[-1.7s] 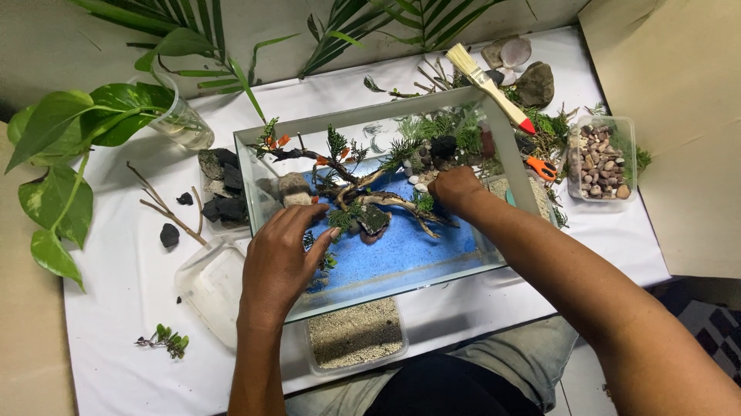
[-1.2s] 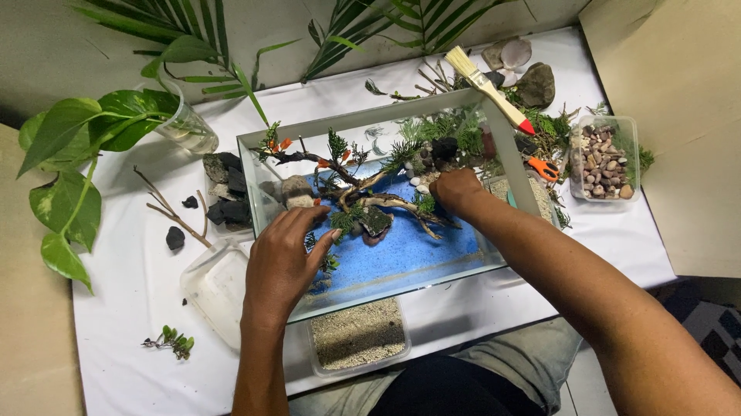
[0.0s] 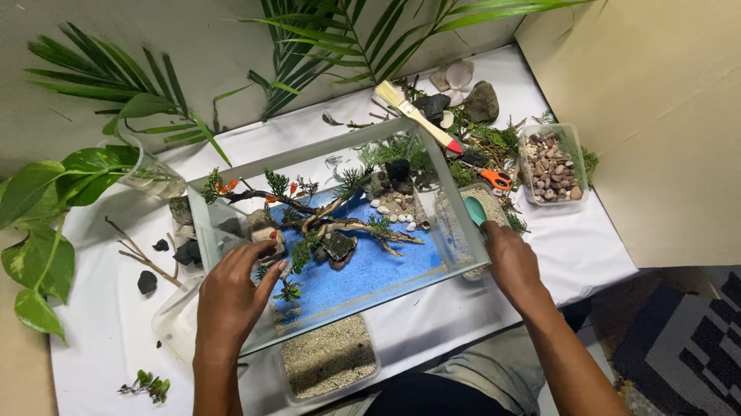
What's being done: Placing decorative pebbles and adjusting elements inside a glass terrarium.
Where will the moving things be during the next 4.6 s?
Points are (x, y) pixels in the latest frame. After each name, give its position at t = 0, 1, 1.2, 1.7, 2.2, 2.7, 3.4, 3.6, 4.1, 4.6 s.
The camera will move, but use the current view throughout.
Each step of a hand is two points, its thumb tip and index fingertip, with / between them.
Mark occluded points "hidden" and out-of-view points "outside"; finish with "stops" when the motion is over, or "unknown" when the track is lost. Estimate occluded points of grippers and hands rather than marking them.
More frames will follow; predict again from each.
teal plastic spoon: (477, 214) (492, 236) (495, 237) (505, 234) (527, 218) (419, 176) (410, 179) (411, 183) (398, 189) (393, 193)
right hand: (493, 247)/(484, 229) (500, 249)/(498, 247) (505, 252)/(502, 244) (513, 251)/(506, 244) (541, 242)/(534, 229) (430, 200)/(420, 195) (413, 192)/(410, 190) (413, 195)/(409, 195) (399, 198)/(396, 198) (392, 199)/(390, 198)

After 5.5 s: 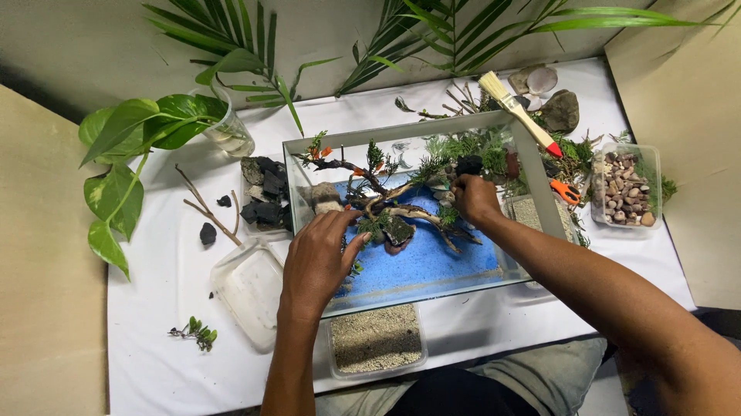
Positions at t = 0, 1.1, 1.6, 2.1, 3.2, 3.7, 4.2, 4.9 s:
teal plastic spoon: (448, 183) (447, 190) (449, 193) (453, 198) (565, 247) (569, 257) (616, 237) (478, 187)
right hand: (452, 193)/(450, 190) (457, 199)/(454, 196) (461, 202)/(456, 203) (470, 205)/(460, 207) (580, 263)/(575, 263) (579, 271)/(576, 264) (628, 260)/(623, 254) (489, 200)/(487, 199)

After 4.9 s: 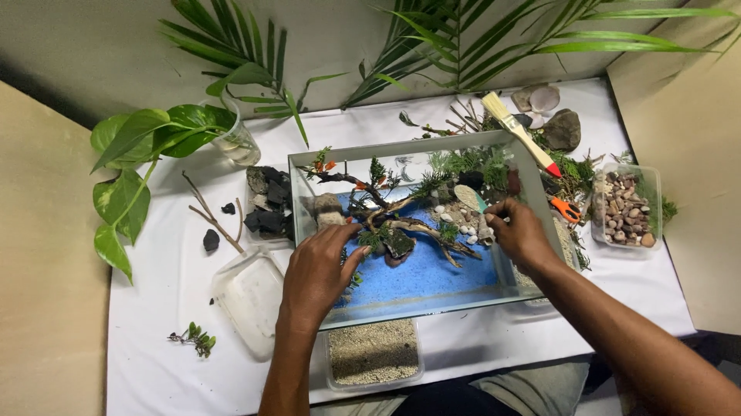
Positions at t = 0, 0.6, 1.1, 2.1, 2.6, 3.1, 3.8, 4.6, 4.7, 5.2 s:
teal plastic spoon: (479, 205) (467, 217) (458, 217) (468, 227) (471, 235) (491, 228) (548, 247) (604, 266) (614, 262) (506, 206)
left hand: (364, 248)/(360, 225) (364, 248)/(360, 226) (371, 258)/(374, 239) (404, 236)/(416, 227) (406, 241)/(415, 226) (406, 236)/(418, 225) (407, 241)/(420, 223) (471, 244)/(470, 227) (489, 245)/(489, 231) (514, 214)/(501, 225)
right hand: (489, 218)/(488, 216) (472, 224)/(472, 221) (470, 221)/(466, 223) (481, 232)/(478, 232) (489, 235)/(488, 235) (515, 242)/(507, 239) (561, 267)/(552, 261) (606, 290)/(607, 282) (615, 287)/(617, 282) (512, 236)/(511, 234)

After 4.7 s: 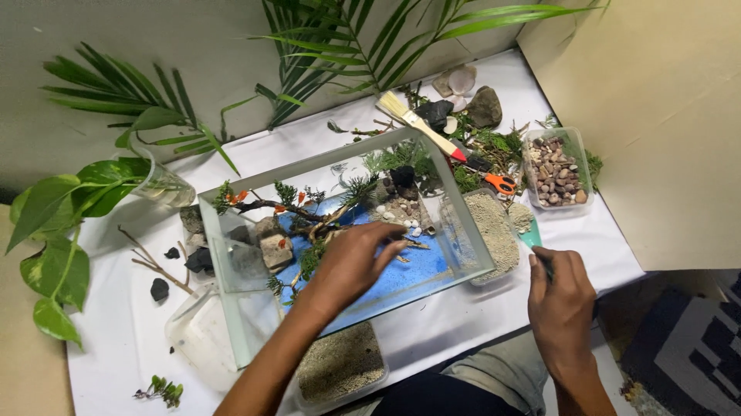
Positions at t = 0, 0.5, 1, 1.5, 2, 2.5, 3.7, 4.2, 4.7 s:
teal plastic spoon: (530, 235) (419, 203) (408, 224) (404, 246) (408, 243) (411, 238) hidden hidden hidden
left hand: (406, 245)/(408, 230) (428, 209)/(422, 221) (412, 221)/(413, 233) (407, 242)/(403, 249) (415, 252)/(405, 250) (407, 248)/(404, 250) (410, 234)/(411, 233) (412, 238)/(415, 236) (415, 242)/(420, 241)
right hand: (535, 259)/(536, 252) (428, 231)/(426, 230) (472, 222)/(481, 213) (467, 185)/(469, 197) (439, 164)/(437, 184) stops

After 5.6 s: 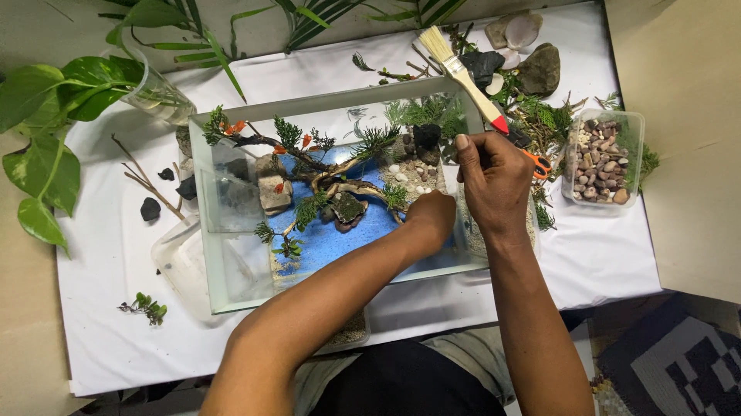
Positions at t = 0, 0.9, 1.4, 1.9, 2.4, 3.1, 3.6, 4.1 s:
teal plastic spoon: hidden (478, 185) (526, 239) (500, 218) (521, 241) (514, 233) (427, 210) (416, 227)
left hand: (441, 215)/(442, 217) (476, 185)/(466, 168) (364, 182)/(366, 178) (376, 192)/(375, 187) (400, 210)/(399, 207) (492, 224)/(479, 192) (428, 198)/(417, 212) (418, 217)/(416, 227)
right hand: (467, 130)/(458, 150) (480, 215)/(495, 193) (536, 257)/(537, 253) (505, 234)/(502, 230) (526, 260)/(525, 253) (513, 259)/(514, 247) (474, 241)/(491, 214) (504, 124)/(485, 128)

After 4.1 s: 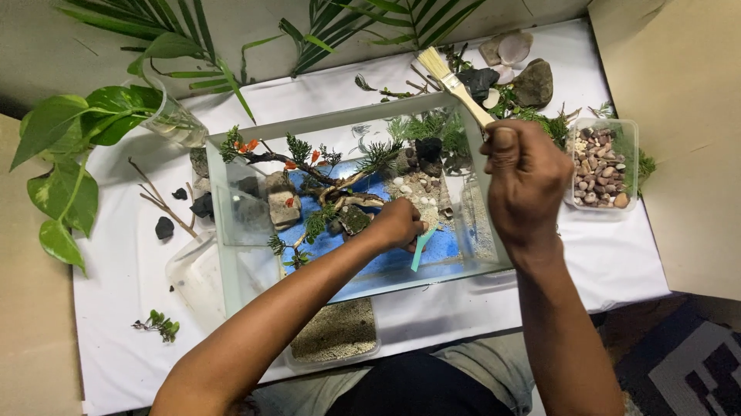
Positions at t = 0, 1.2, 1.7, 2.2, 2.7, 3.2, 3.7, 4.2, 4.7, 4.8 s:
teal plastic spoon: (425, 236) (439, 246) (447, 250) (452, 243) (448, 240) (350, 235) (268, 226) (366, 211) (548, 167) (579, 177)
left hand: (427, 226)/(425, 235) (443, 239)/(431, 235) (448, 236)/(437, 232) (453, 230)/(440, 227) (453, 227)/(439, 224) (347, 231)/(343, 214) (261, 223)/(251, 209) (373, 226)/(344, 185) (186, 234)/(193, 221) (223, 245)/(219, 229)
right hand: (507, 129)/(489, 135) (503, 131)/(476, 143) (498, 131)/(472, 143) (491, 134)/(467, 147) (492, 133)/(470, 144) (490, 139)/(472, 154) (474, 144)/(462, 157) (390, 223)/(376, 184) (540, 192)/(542, 174) (568, 204)/(568, 178)

